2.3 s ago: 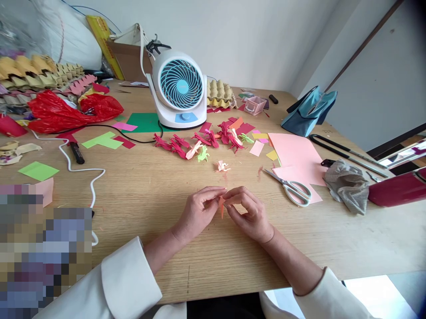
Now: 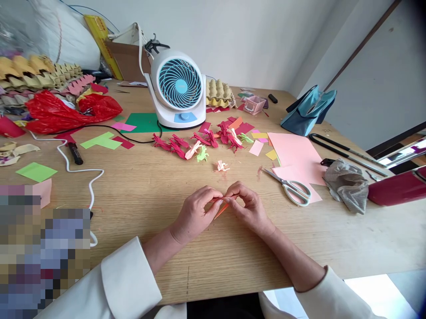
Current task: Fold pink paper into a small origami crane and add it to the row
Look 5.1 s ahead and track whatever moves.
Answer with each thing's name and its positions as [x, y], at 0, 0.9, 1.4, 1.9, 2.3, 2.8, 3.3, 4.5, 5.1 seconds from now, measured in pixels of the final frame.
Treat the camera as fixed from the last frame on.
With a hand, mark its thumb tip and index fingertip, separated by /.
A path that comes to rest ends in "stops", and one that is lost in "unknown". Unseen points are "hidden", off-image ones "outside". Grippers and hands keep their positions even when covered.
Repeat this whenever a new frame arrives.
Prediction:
pink folded origami paper: [224, 206] [225, 204] [225, 204] [224, 207] [223, 208] [223, 204] [225, 201] [222, 190] [219, 198]
right hand: [225, 199]/[227, 201] [227, 194]/[228, 197] [227, 195]/[227, 197] [225, 198]/[227, 201] [225, 199]/[228, 203] [226, 196]/[230, 202] [228, 193]/[230, 199] [223, 196]/[227, 204] [220, 203]/[227, 211]

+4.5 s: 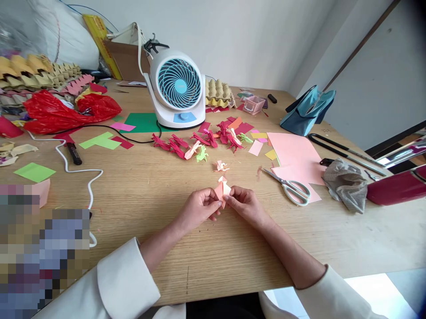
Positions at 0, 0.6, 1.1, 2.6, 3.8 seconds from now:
pink folded origami paper: [222, 191] [219, 198] [221, 198] [220, 198] [216, 200]
left hand: [223, 202]/[219, 205] [220, 193]/[217, 201] [224, 197]/[219, 203] [221, 192]/[218, 193] [221, 191]/[212, 201]
right hand: [223, 196]/[226, 204] [219, 203]/[226, 211] [218, 205]/[227, 215] [217, 205]/[227, 214] [216, 208]/[225, 219]

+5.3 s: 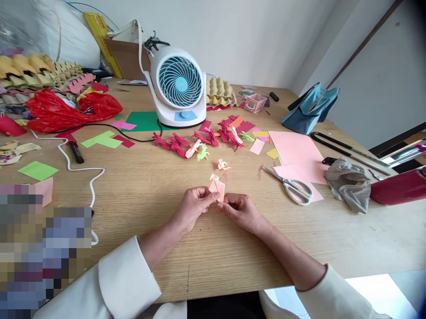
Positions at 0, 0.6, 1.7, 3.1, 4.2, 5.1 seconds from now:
pink folded origami paper: [217, 189] [219, 189] [220, 194] [219, 201] stops
right hand: [217, 204]/[227, 214] [219, 204]/[228, 213] [229, 197]/[223, 191] [227, 202]/[223, 202] [223, 197]/[224, 199] [222, 196]/[224, 196]

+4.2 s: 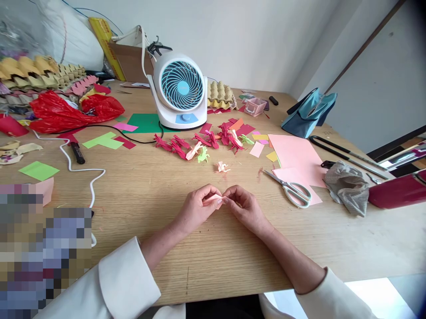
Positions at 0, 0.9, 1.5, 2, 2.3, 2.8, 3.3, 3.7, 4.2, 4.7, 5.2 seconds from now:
pink folded origami paper: [216, 200] [219, 202] [223, 210] stops

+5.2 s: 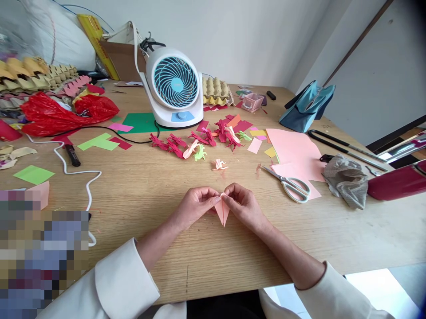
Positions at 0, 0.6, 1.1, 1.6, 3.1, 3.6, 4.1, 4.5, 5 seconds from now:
left hand: [225, 198]/[222, 201] [215, 197]/[216, 203] [219, 195]/[219, 202] [225, 196]/[221, 202] [224, 199]/[217, 204] [225, 201]/[217, 205] [224, 197]/[217, 203] [220, 190]/[218, 198] [220, 194]/[216, 202]

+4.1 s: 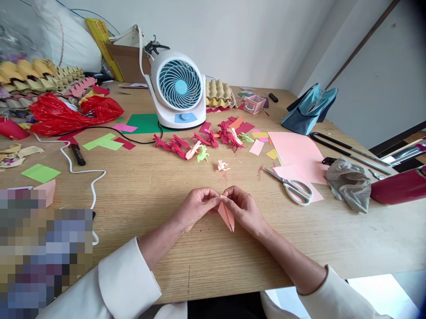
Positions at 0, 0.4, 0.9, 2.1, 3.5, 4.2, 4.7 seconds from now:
pink folded origami paper: [226, 214] [225, 205] [224, 206] [224, 205] [226, 205] [223, 205] [217, 204]
left hand: [226, 198]/[219, 204] [223, 190]/[220, 199] [223, 195]/[218, 203] [223, 192]/[218, 200] [221, 199]/[218, 202] [225, 194]/[221, 199] [220, 191]/[215, 196]

